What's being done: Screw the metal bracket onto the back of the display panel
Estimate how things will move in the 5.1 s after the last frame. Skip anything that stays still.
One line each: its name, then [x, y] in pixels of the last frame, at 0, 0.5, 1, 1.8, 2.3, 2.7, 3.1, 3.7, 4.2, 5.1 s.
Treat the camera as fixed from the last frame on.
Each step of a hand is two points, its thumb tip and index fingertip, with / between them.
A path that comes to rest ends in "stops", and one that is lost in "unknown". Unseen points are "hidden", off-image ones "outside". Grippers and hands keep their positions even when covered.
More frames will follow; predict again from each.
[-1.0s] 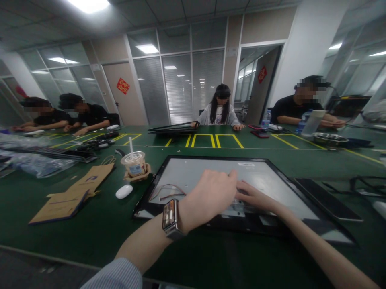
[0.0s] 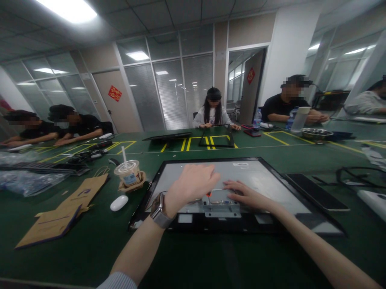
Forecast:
orange and black screwdriver: [209, 194] [211, 193] [211, 192] [211, 185] [209, 184] [205, 183] [207, 184] [208, 184] [208, 184] [206, 189]
left hand: [214, 174]/[210, 178] [220, 176]/[214, 177] [219, 173]/[216, 173] [218, 171]/[212, 181] [209, 172]/[215, 169] [203, 168]/[209, 166] [210, 174]/[212, 171] [206, 170]/[212, 169] [206, 170]/[212, 167] [210, 176]/[207, 175]

